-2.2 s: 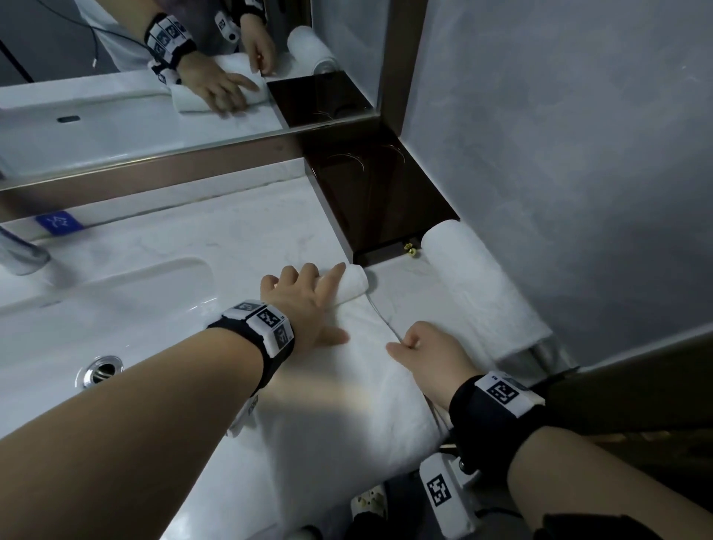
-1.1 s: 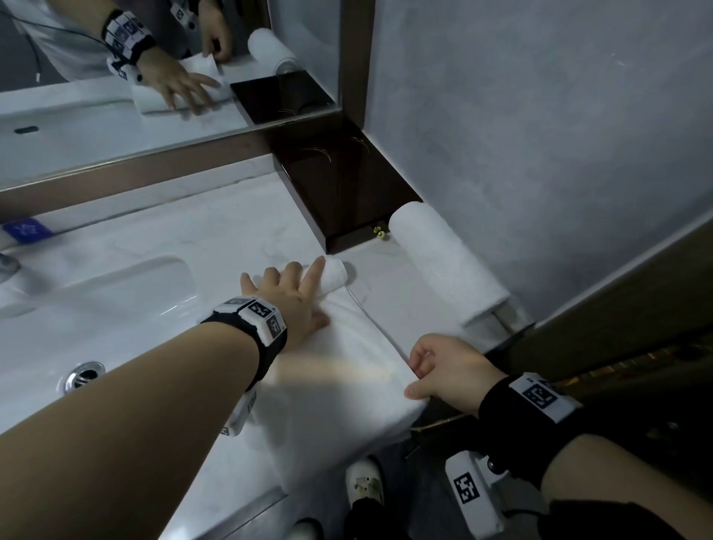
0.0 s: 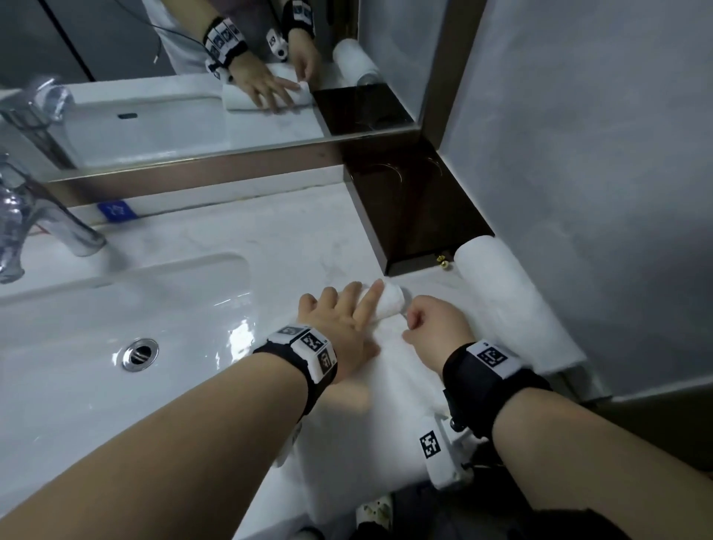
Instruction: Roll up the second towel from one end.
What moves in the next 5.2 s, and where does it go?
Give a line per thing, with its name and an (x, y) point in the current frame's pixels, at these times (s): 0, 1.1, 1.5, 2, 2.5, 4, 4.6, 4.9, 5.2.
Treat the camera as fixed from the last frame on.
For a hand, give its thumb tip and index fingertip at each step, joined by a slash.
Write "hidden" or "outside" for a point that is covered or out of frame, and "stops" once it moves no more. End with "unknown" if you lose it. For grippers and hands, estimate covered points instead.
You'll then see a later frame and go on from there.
white towel: (368, 401) (362, 387) (359, 396) (360, 396) (356, 397) (341, 405) (340, 407) (343, 406) (347, 408)
left hand: (380, 338)/(379, 275) (326, 320)/(327, 288) (286, 350)/(286, 333) (286, 370)/(279, 346) (273, 356)/(278, 334) (326, 332)/(343, 293) (326, 334)/(320, 324) (314, 338)/(323, 315) (316, 341)/(321, 314)
right hand: (408, 333)/(412, 329) (377, 303)/(382, 285) (380, 310)/(383, 294) (376, 303)/(388, 299) (376, 311)/(376, 288) (389, 327)/(395, 313) (387, 360)/(412, 345) (401, 367)/(411, 359) (404, 363)/(394, 360)

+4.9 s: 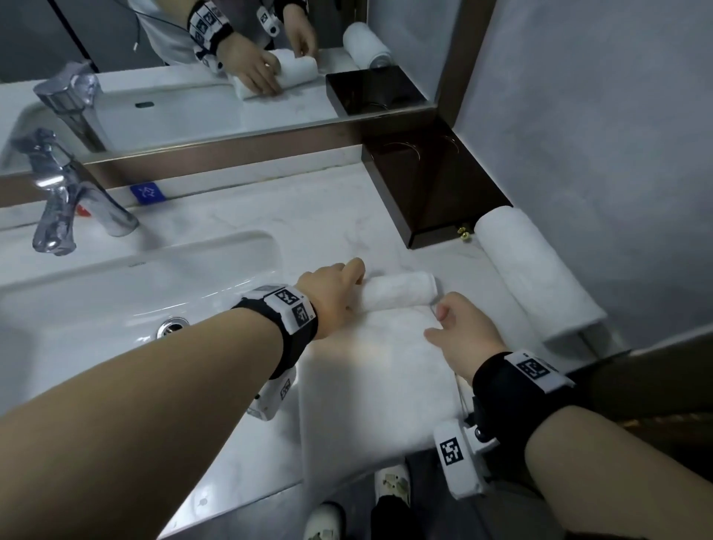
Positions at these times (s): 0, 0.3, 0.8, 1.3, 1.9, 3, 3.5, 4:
left hand: (346, 305)/(353, 284) (347, 309)/(351, 283) (365, 299)/(353, 299) (372, 323)/(364, 302) (361, 281)/(364, 256) (369, 300)/(371, 273) (367, 284)/(368, 258) (368, 288)/(371, 257)
right hand: (429, 331)/(439, 322) (431, 328)/(422, 324) (429, 332)/(421, 320) (412, 352)/(420, 326) (420, 340)/(429, 328) (425, 347)/(444, 332) (430, 350)/(437, 354) (442, 397)/(454, 385)

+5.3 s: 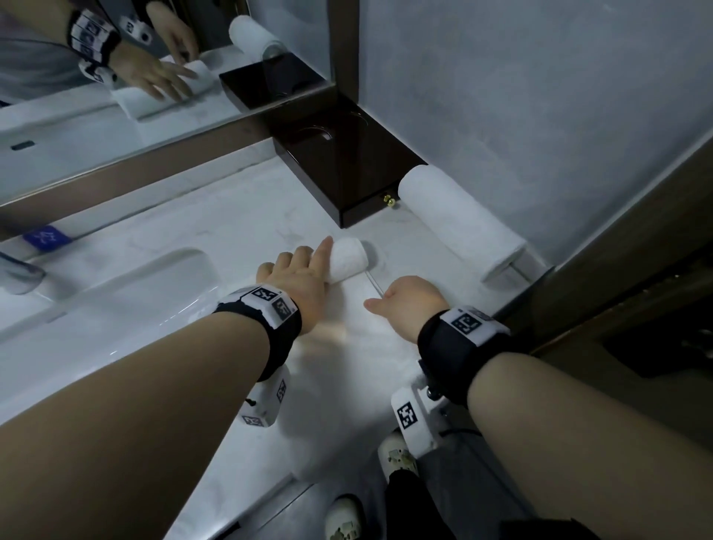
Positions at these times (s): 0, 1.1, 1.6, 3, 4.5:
white towel: (345, 345) (349, 347) (355, 349) (364, 353) (357, 348)
left hand: (321, 283)/(327, 233) (347, 282)/(324, 231) (364, 304)/(327, 233) stops
right hand: (368, 300)/(400, 309) (371, 310)/(390, 305) (407, 335)/(421, 346) (452, 379)/(466, 372) (389, 314)/(398, 307)

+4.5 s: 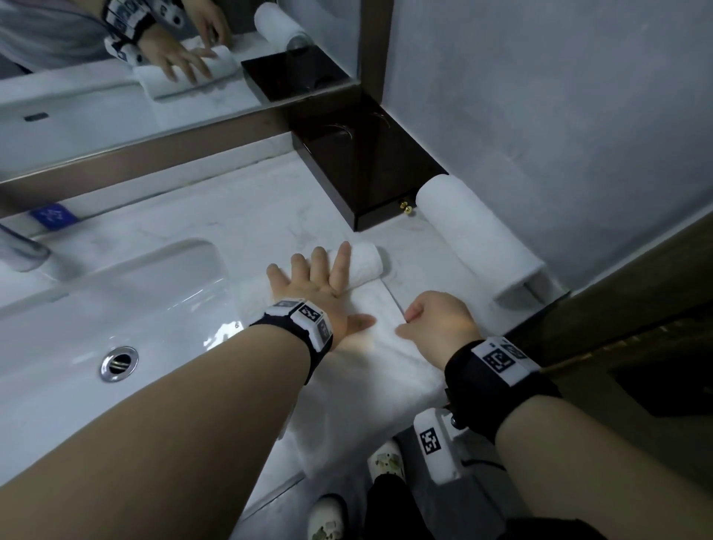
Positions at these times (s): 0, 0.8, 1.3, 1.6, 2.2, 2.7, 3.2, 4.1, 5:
white towel: (362, 356) (357, 355) (357, 345) (359, 344) (343, 345) (344, 346) (343, 345) (348, 348) (351, 351)
left hand: (372, 310)/(344, 239) (349, 293)/(341, 236) (346, 305)/(339, 234) (344, 303)/(336, 234) (252, 292)/(251, 298) (265, 321)/(256, 308) (259, 300)/(247, 284) (308, 294)/(301, 265) (308, 293)/(305, 258)
right hand: (398, 325)/(408, 318) (376, 297)/(391, 296) (375, 271)/(378, 253) (351, 253)/(348, 237) (351, 256)/(349, 251) (360, 276)/(348, 259) (370, 270)/(359, 251) (366, 270)/(371, 231) (396, 290)/(413, 294)

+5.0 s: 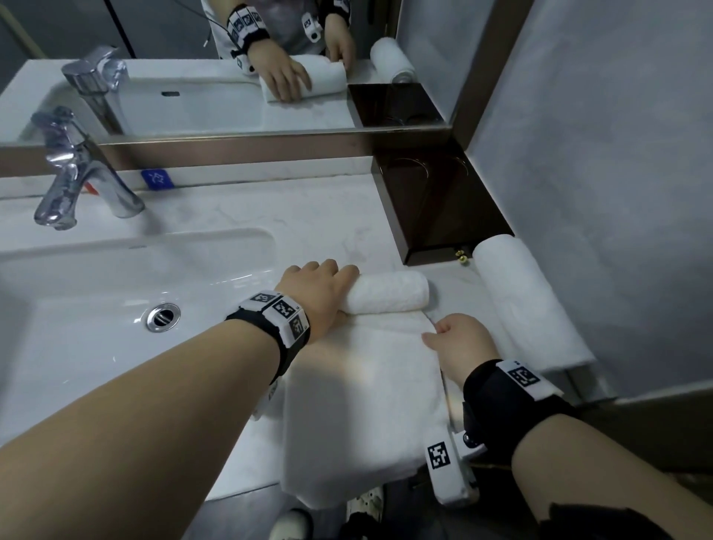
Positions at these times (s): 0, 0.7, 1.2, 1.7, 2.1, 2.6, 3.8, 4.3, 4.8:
white towel: (365, 379) (368, 382) (370, 386) (369, 391) (366, 400) (368, 405) (369, 400) (359, 401) (355, 380)
left hand: (343, 310)/(349, 276) (363, 310)/(364, 286) (351, 327)/(372, 282) (378, 343)/(379, 301) (383, 378)/(401, 314) (381, 388)/(402, 325) (374, 364)/(358, 338) (349, 360)/(352, 340) (355, 309)/(364, 287)
right hand: (427, 334)/(443, 344) (417, 366)/(436, 356) (419, 390)/(428, 368) (423, 393)/(429, 374) (428, 406)/(429, 390) (448, 410)/(452, 419) (434, 393)/(450, 419) (423, 395)/(440, 419) (416, 375)/(426, 398)

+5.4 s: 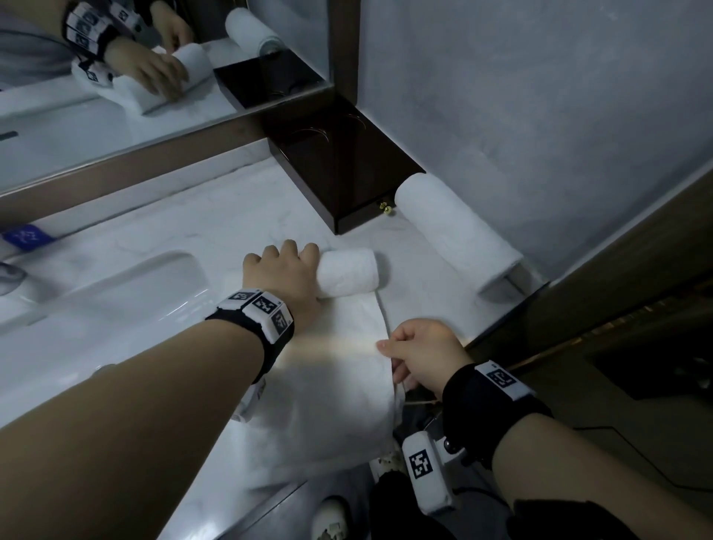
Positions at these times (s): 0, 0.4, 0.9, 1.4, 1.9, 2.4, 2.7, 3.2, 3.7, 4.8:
white towel: (329, 351) (332, 359) (333, 367) (332, 367) (337, 377) (333, 380) (332, 364) (334, 351) (339, 351) (325, 350)
left hand: (315, 291)/(312, 259) (347, 312)/(326, 254) (342, 324)/(330, 271) (319, 321)/(317, 280) (344, 336)/(333, 289) (333, 339)/(328, 308) (315, 321)/(324, 291) (305, 315)/(318, 285) (328, 323)/(326, 280) (321, 318)/(328, 280)
right hand: (378, 345)/(391, 354) (388, 342)/(399, 351) (384, 356)/(396, 364) (395, 349)/(409, 357) (393, 350)/(408, 356) (394, 350)/(405, 355) (377, 354)/(392, 353) (384, 364)/(419, 369) (395, 358)/(401, 352) (373, 320)/(380, 318)

